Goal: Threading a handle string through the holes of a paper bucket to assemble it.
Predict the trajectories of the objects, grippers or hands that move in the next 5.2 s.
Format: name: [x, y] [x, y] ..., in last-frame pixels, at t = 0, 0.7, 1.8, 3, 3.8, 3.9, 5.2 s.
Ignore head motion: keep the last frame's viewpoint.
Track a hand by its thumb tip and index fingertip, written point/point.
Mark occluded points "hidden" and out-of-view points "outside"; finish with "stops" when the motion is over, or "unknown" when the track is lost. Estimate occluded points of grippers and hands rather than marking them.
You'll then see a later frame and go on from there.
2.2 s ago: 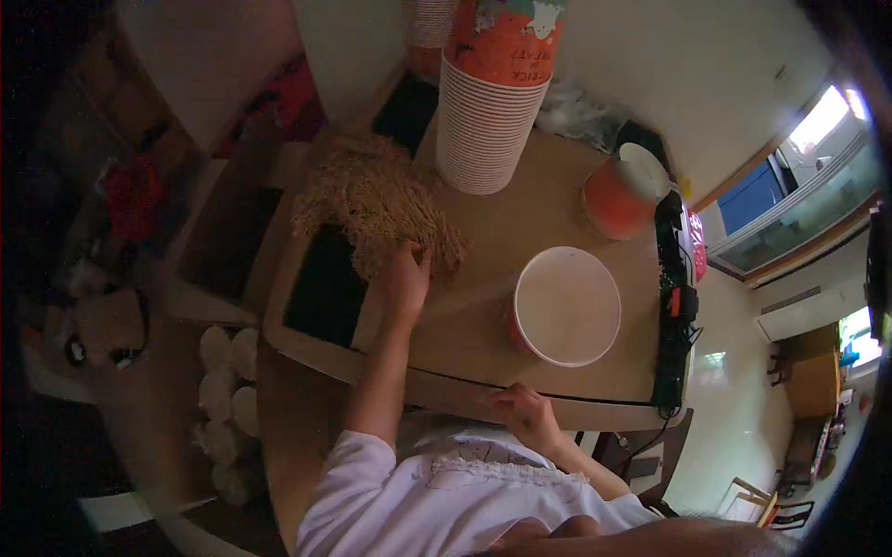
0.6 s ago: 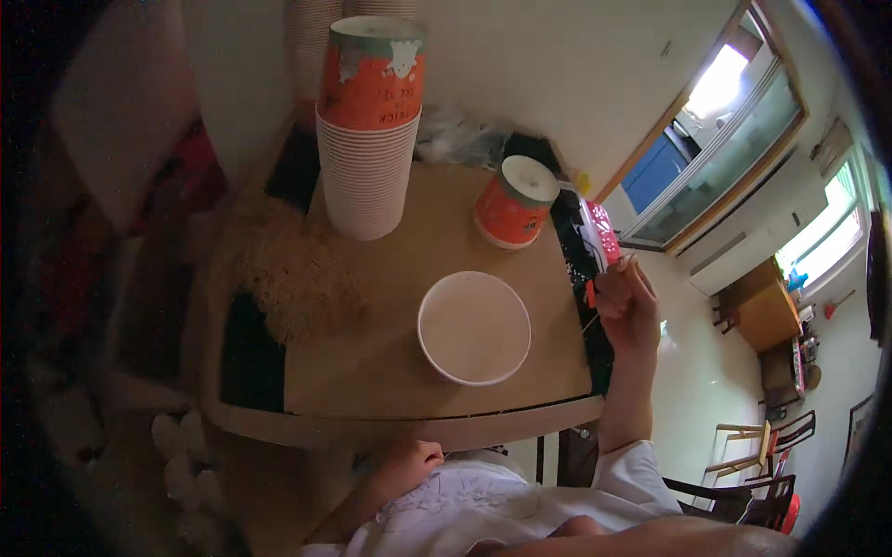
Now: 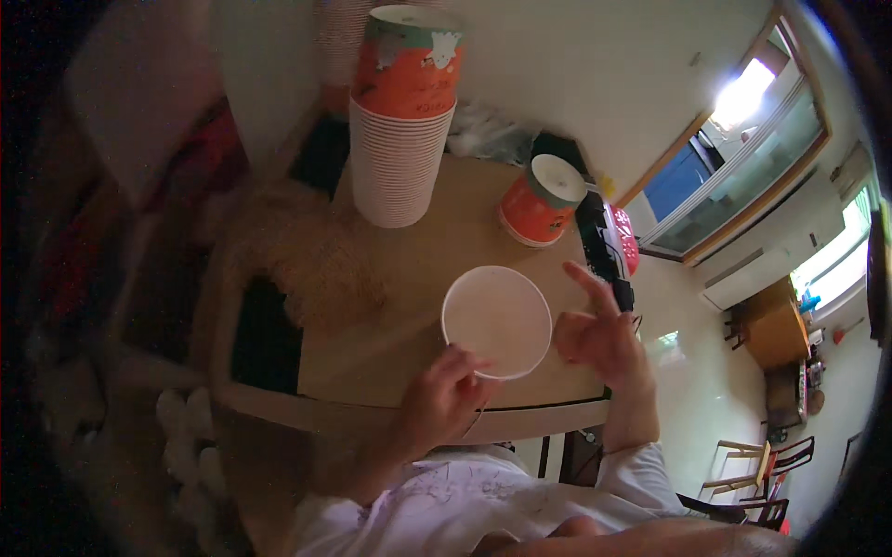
orange paper bucket: [496, 322] [496, 322] [496, 322] [496, 322] [513, 315] [514, 317] [526, 321]
tan handle string: [484, 400] [480, 429] [477, 429] [485, 395] [492, 394] [492, 395] [500, 394]
left hand: [492, 387]/[492, 365] [553, 350]/[552, 335] [536, 332]/[527, 335] [500, 307]/[496, 303] [483, 285]/[494, 278] [483, 287]/[495, 280] [498, 305]/[509, 296]
right hand: [641, 310]/[569, 264] [567, 353]/[571, 281] [537, 344]/[542, 333] [511, 314]/[512, 311] [516, 300]/[506, 301] [515, 301]/[505, 302] [518, 307]/[513, 310]

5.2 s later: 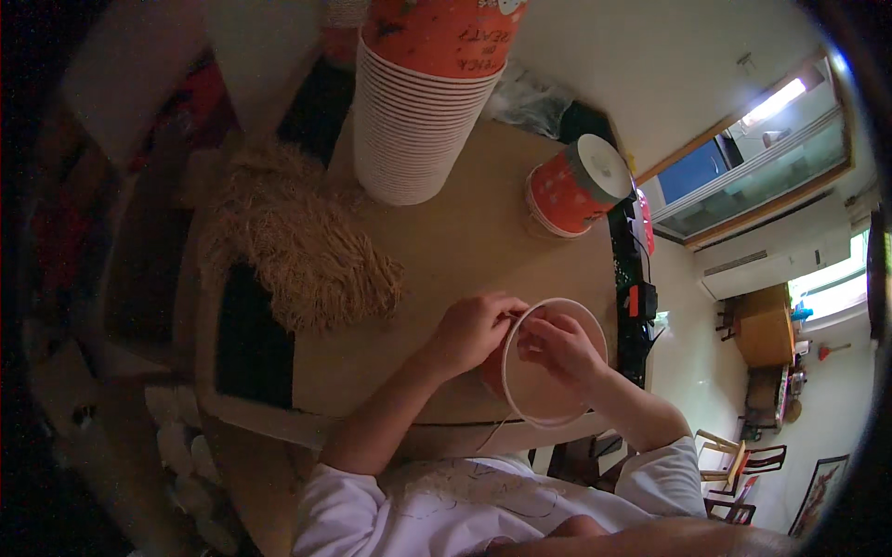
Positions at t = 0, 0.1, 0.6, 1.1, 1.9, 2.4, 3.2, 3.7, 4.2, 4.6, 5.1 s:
orange paper bucket: [546, 363] [548, 366] [544, 363] [535, 379] [528, 387] [532, 386] [531, 384] [515, 392] [511, 394] [518, 395] [517, 399]
tan handle string: [500, 422] [501, 424] [511, 314] [500, 304] [537, 329] [531, 318] [519, 333] [515, 341] [521, 342] stops
left hand: [509, 319]/[524, 309] [511, 319]/[520, 310] [504, 307]/[502, 306] [506, 298]/[505, 301] [536, 327]/[531, 332] [525, 336]/[513, 335] [504, 342]/[494, 338] [501, 342]/[497, 334] [504, 339]/[509, 337] [513, 354]/[523, 343] [518, 343]/[515, 342]
right hand: [532, 320]/[525, 322] [533, 320]/[524, 323] [509, 449]/[499, 431] [517, 297]/[518, 290] [537, 313]/[537, 316] [553, 302]/[549, 289] [537, 317]/[540, 319] [521, 333]/[518, 329] [526, 329]/[528, 331] [529, 330]/[525, 331] [533, 341]/[532, 335]

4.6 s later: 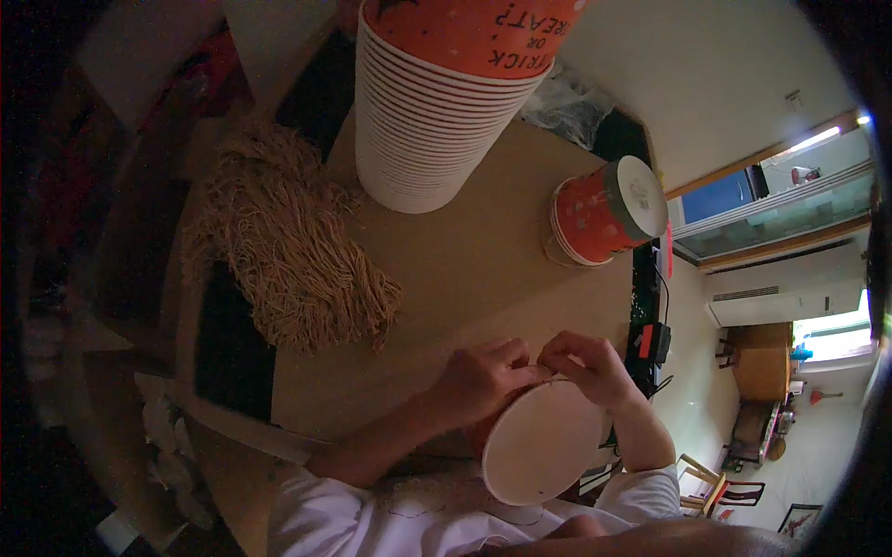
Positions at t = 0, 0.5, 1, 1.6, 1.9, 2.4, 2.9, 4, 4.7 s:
left hand: [530, 386]/[542, 377] [537, 376]/[534, 373] [534, 372]/[536, 375] [539, 371]/[536, 375] [537, 367]/[539, 371] [539, 375]/[536, 379] [528, 388]/[521, 381] [530, 380]/[531, 382] [523, 374]/[531, 378]
right hand: [549, 362]/[544, 363] [552, 375]/[551, 369] [558, 380]/[559, 376] [559, 378]/[560, 372] [555, 372]/[556, 367] [550, 380]/[551, 373] unknown

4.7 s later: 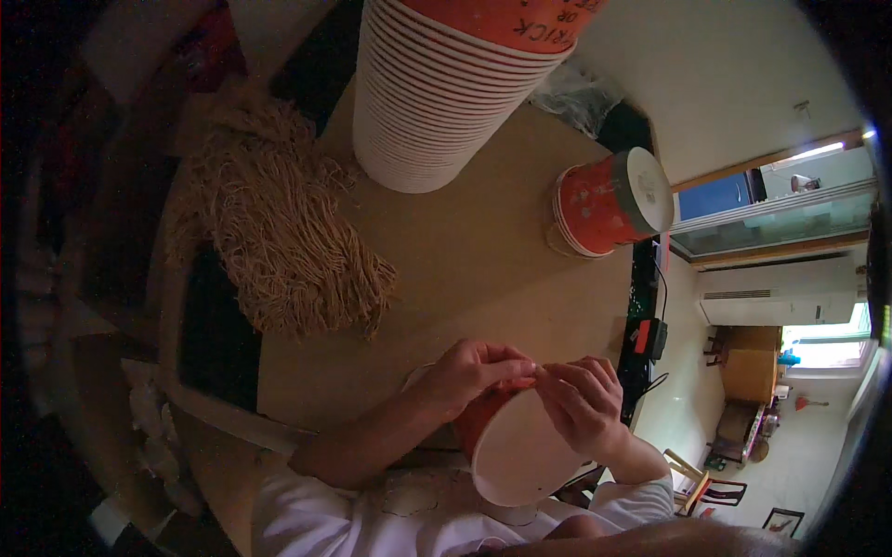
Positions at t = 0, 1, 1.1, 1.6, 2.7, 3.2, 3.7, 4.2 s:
left hand: [523, 365]/[530, 370] [528, 374]/[530, 358] [532, 377]/[526, 362] [533, 370]/[527, 359] [511, 365]/[511, 357] [526, 378]/[532, 355] [532, 379]/[532, 362] [524, 379]/[528, 364]
right hand: [548, 398]/[545, 376] [544, 372]/[543, 369] [546, 373]/[544, 369] [543, 372]/[546, 364] [531, 383]/[532, 375] [537, 380]/[534, 378] stops

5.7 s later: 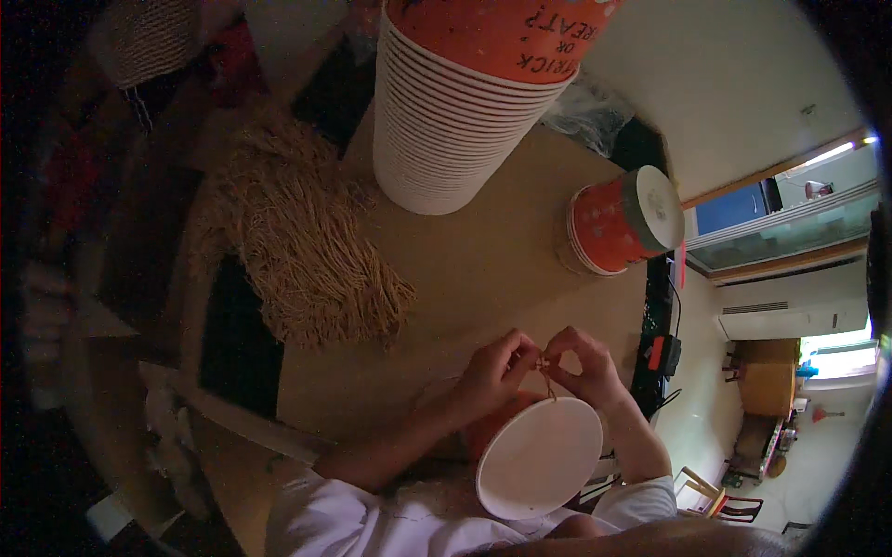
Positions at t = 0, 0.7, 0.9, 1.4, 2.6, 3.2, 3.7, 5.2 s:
left hand: [533, 356]/[531, 353] [537, 366]/[535, 361] [538, 363]/[536, 359] [540, 360]/[537, 357] [538, 355]/[536, 352] [529, 346]/[524, 346] [537, 377]/[541, 368] [533, 378]/[531, 374]
right hand: [544, 368]/[550, 361] [553, 368]/[559, 363] [551, 365]/[560, 359] [550, 366]/[561, 355] [552, 363]/[563, 361] [550, 388]/[555, 380] [557, 400]/[556, 389] [555, 401]/[556, 395]

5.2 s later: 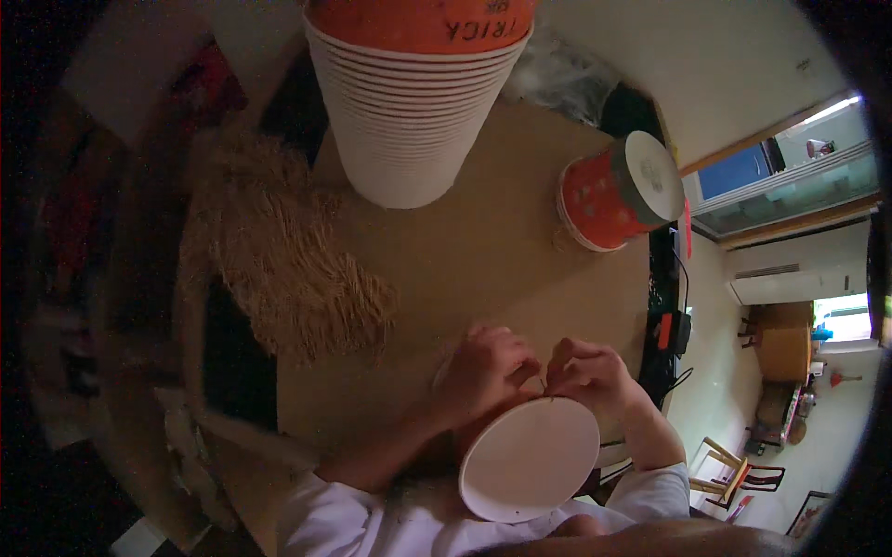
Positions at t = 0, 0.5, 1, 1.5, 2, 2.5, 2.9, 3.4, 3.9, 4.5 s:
orange paper bucket: [527, 454] [525, 454] [571, 429] stops
tan handle string: [544, 384] [548, 388] [553, 392] [561, 432] [569, 470] [568, 469] [602, 481] [601, 479] [612, 452] [581, 406]
left hand: [529, 375]/[527, 371] [543, 370]/[540, 366] [479, 386]/[478, 383] [572, 492]/[577, 494] [554, 479]/[547, 481] [568, 499]/[562, 508] [568, 500]/[573, 499] [589, 479]/[597, 453] [611, 462]/[587, 454] [578, 404]/[572, 399]
right hand: [552, 400]/[552, 394] [578, 405]/[583, 395] [611, 418]/[608, 413] [592, 462]/[577, 452] [598, 450]/[583, 453] [585, 460]/[571, 462] [645, 431]/[630, 435] [631, 486]/[608, 485] [610, 451]/[604, 441] [588, 415]/[584, 408]

